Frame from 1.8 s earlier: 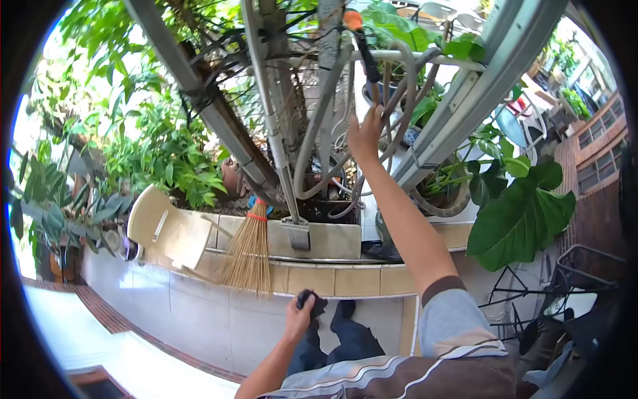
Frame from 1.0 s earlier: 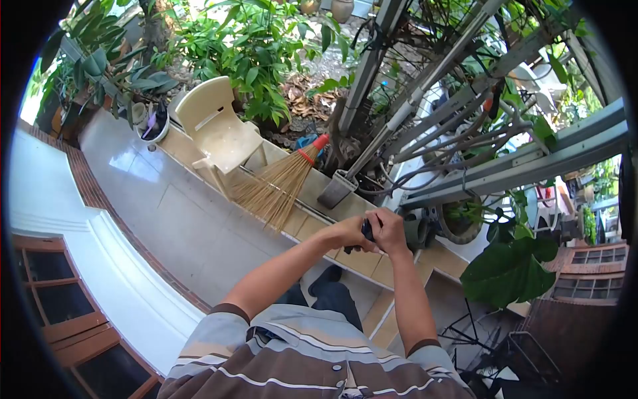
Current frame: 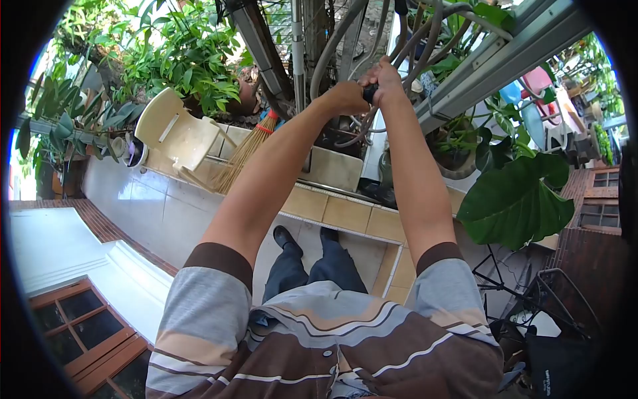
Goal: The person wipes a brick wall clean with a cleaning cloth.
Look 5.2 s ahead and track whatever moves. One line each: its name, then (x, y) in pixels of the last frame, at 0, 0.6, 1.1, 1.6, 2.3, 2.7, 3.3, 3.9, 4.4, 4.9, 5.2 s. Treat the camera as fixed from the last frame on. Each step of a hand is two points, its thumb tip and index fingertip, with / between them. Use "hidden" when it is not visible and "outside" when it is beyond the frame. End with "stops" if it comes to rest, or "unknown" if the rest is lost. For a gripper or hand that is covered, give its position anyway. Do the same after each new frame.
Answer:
dark navy cleaning cloth: (370, 94) (369, 54) (404, 156) (316, 208) (103, 207) (92, 220) (69, 216) (56, 201) (53, 191) (51, 184) (50, 178)
left hand: (364, 108)/(353, 103) (367, 86)/(357, 77) (248, 211)/(248, 197) (191, 289)/(191, 284) (112, 235)/(115, 229) (93, 225)/(96, 223) (69, 221)/(73, 217) (56, 210)/(58, 206) (51, 196)/(53, 193) (49, 190)/(51, 188) (48, 183)/(49, 181)
right hand: (383, 54)/(377, 69) (377, 43)/(366, 51) (407, 132)/(404, 137) (309, 196)/(319, 192) (102, 209)/(102, 207) (87, 219)/(90, 220) (64, 210)/(67, 211) (54, 192)/(56, 193) (52, 188)/(54, 186) (51, 180)/(51, 175) (50, 173)/(51, 170)

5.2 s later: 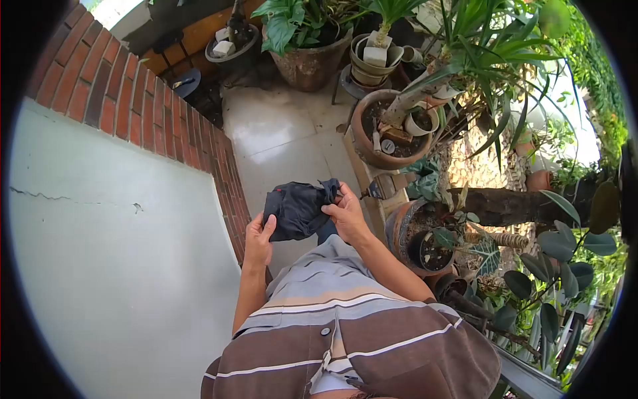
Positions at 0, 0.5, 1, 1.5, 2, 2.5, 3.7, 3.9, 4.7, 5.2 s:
dark navy cleaning cloth: (299, 209) (269, 103) (216, 38) (190, 33) (188, 23) (159, 44) (164, 43) (168, 46) (166, 45) (162, 43)
left hand: (273, 215)/(280, 207) (254, 102)/(259, 103) (200, 45)/(218, 37) (176, 35)/(187, 29) (175, 45)/(181, 48) (153, 48)/(159, 43) (150, 48)/(156, 49) (155, 52)/(161, 52) (154, 47)/(158, 50) (157, 44)/(161, 48)
right hand: (322, 208)/(325, 186) (281, 97)/(287, 91) (217, 52)/(212, 36) (204, 26)/(206, 32) (185, 10)/(186, 10) (165, 30)/(161, 31) (165, 37)/(167, 42) (168, 40)/(171, 43) (169, 41)/(170, 44) (166, 39)/(156, 37)

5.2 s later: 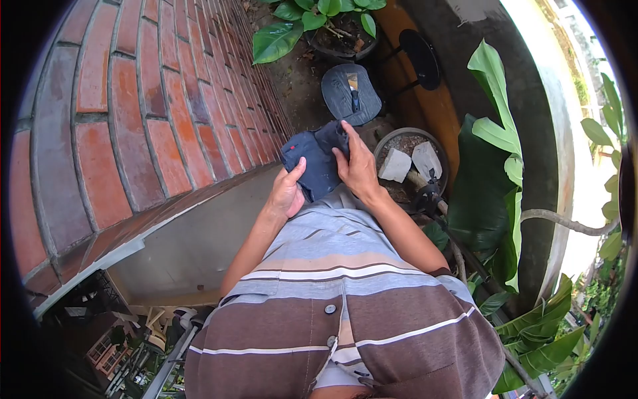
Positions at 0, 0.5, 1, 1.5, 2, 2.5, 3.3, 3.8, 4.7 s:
dark navy cleaning cloth: (314, 159) (299, 157) (289, 185) (284, 203) (289, 192) (292, 189) (307, 185) (346, 184) (363, 157)
paint scraper with blue-black handle: (354, 93) (354, 93) (354, 93) (354, 88) (358, 126) (388, 198) (399, 200) (398, 205) (398, 205)
left hand: (303, 157)/(313, 147) (294, 154)/(302, 143) (290, 189)/(288, 178) (285, 207)/(280, 201) (287, 197)/(284, 187) (290, 192)/(291, 180) (305, 188)/(309, 175) (346, 185)/(350, 176) (186, 270)/(155, 268)
right hand: (339, 151)/(346, 121) (341, 156)/(343, 127) (367, 125)/(370, 124) (354, 105)/(360, 102) (351, 147)/(361, 147) (371, 206)/(378, 213) (382, 202)/(390, 203) (347, 180)/(340, 177) (373, 146)/(371, 146)

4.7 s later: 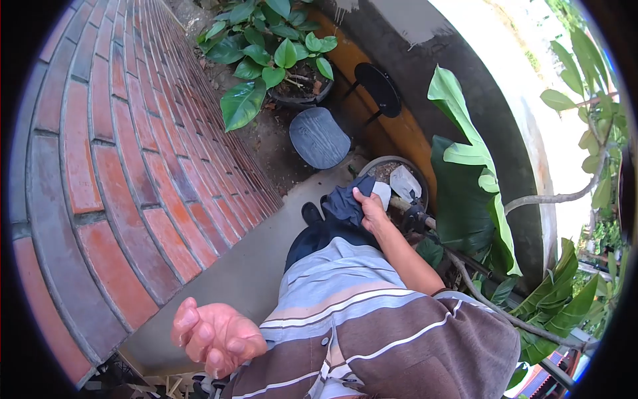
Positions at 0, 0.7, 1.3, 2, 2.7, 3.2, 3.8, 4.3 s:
dark navy cleaning cloth: (347, 200) (249, 203) (199, 191) (203, 190) (206, 189) (203, 190) (202, 195) (221, 188)
left hand: (229, 348)/(207, 355) (238, 205)/(236, 184) (203, 199)/(197, 180) (197, 190)/(183, 176) (198, 185)/(188, 172) (194, 187)/(186, 174) (189, 192)/(186, 178) (210, 186)/(205, 172)
right hand: (354, 188)/(352, 188) (442, 43)/(450, 13) (511, 70)/(517, 79) (509, 69)/(518, 76) (508, 67)/(519, 73) (507, 67)/(517, 73) (508, 78)/(508, 80) (510, 82)/(509, 82)

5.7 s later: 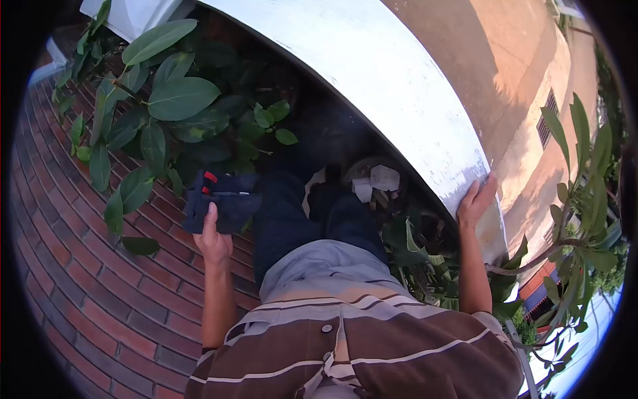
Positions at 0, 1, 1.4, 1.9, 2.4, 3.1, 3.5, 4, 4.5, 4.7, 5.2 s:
dark navy cleaning cloth: (222, 201) (204, 345) (202, 348) (200, 355) (192, 369) (210, 362) (218, 369) (206, 385) outside outside hidden
left hand: (208, 205)/(203, 183) (192, 353)/(182, 335) (192, 356)/(182, 339) (193, 362)/(182, 347) (188, 375)/(175, 362) (209, 369)/(198, 358) (220, 373)/(208, 365) (213, 390)/(200, 380) outside outside outside
right hand: (476, 182)/(490, 174) (482, 213)/(499, 205) (481, 217)/(499, 209) (480, 217)/(498, 208) (454, 193)/(489, 189) (450, 181)/(484, 180) (448, 188)/(469, 187) (192, 376)/(189, 367) (186, 397)/(184, 388) unknown

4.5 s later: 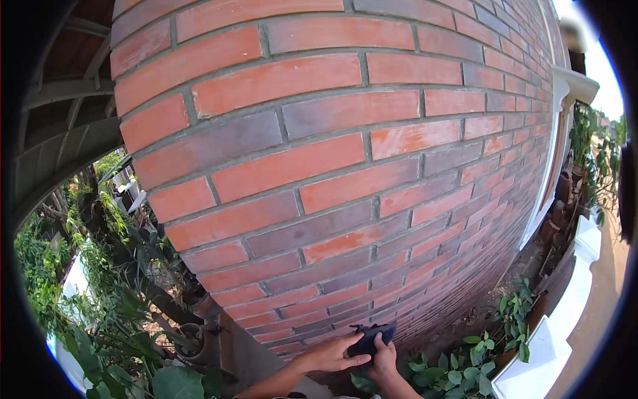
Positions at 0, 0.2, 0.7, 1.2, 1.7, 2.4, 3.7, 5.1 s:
dark navy cleaning cloth: (370, 342) (421, 268) (359, 96) (257, 14) (491, 26) (485, 1) outside (130, 107)
left hand: (367, 356)/(364, 335) (268, 304)/(254, 281) (216, 259)/(178, 253) (216, 257)/(182, 250) (219, 258)/(182, 251) (224, 255)/(179, 251) (220, 259)/(177, 252) (218, 259)/(179, 251)
right hand: (378, 333)/(372, 329) (444, 252)/(428, 245) (347, 131)/(336, 86) (234, 62)/(220, 28) (476, 6)/(491, 21) (488, 4)/(493, 6) (118, 0)/outside (156, 129)/(129, 116)

